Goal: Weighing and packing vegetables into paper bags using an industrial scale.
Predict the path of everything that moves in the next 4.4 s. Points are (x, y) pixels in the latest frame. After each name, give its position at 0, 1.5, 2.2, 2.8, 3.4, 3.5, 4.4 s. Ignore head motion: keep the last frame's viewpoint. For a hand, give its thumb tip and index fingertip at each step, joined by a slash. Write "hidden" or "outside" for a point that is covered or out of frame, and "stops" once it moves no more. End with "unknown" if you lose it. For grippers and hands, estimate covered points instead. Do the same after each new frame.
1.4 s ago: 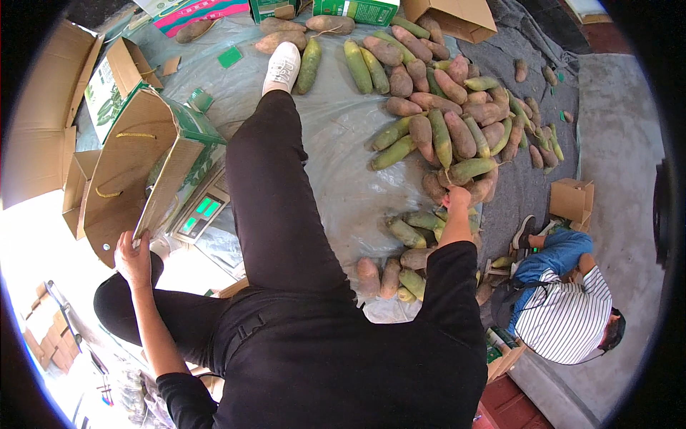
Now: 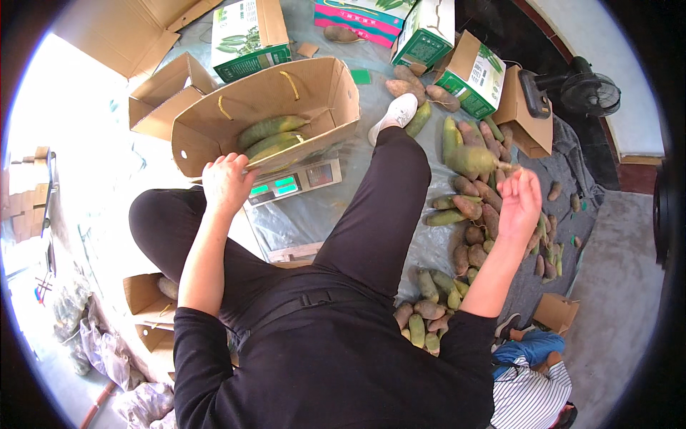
green radish with long root: (472, 161) (242, 129) stops
long light green radish: hidden hidden hidden hidden (446, 260) (460, 227) (307, 129)
right hand: (526, 175)/(519, 173) (410, 293)/(410, 294) (413, 322)/(415, 315) (419, 323)/(428, 316) (461, 269)/(474, 262) (477, 244)/(492, 236) (409, 108)/(415, 101)

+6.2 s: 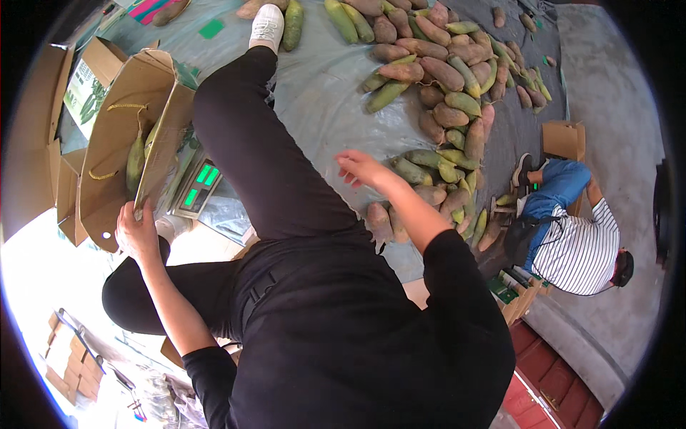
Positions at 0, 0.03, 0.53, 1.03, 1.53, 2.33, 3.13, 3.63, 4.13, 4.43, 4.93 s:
thick dark green radish: (412, 172) (412, 172) (418, 174) (420, 174) (432, 167) (336, 35) (150, 167) stops
right hand: (339, 163)/(336, 164) (340, 163)/(340, 162) (394, 169)/(393, 158) (397, 171)/(393, 163) (410, 167)/(407, 160) (375, 38)/(389, 9) (287, 54)/(286, 43) (345, 158)/(345, 159) (335, 172)/(337, 172) (335, 179)/(337, 177) (342, 169)/(342, 164)

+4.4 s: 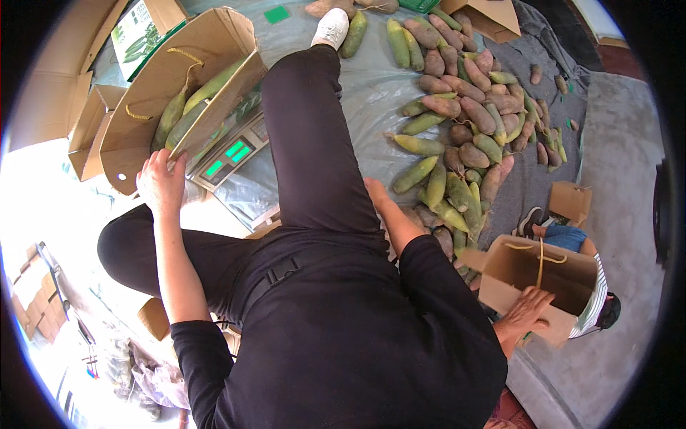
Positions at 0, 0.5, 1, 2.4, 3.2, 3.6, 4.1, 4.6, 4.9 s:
short green radish: (418, 145) (418, 145) (418, 145) (428, 145) (421, 123) (412, 103) (169, 11) (191, 76) (191, 76)
left hand: (181, 156)/(170, 156) (182, 156)/(171, 156) (184, 158)/(173, 158) (108, 172)/(96, 158) (118, 174)/(106, 163) (121, 174)/(110, 162) (123, 174)/(112, 164) stops
right hand: (356, 189)/(357, 187) (364, 181)/(365, 177) (376, 164)/(377, 152) (399, 159)/(398, 162) (425, 140)/(423, 135) (468, 98)/(467, 96) unknown

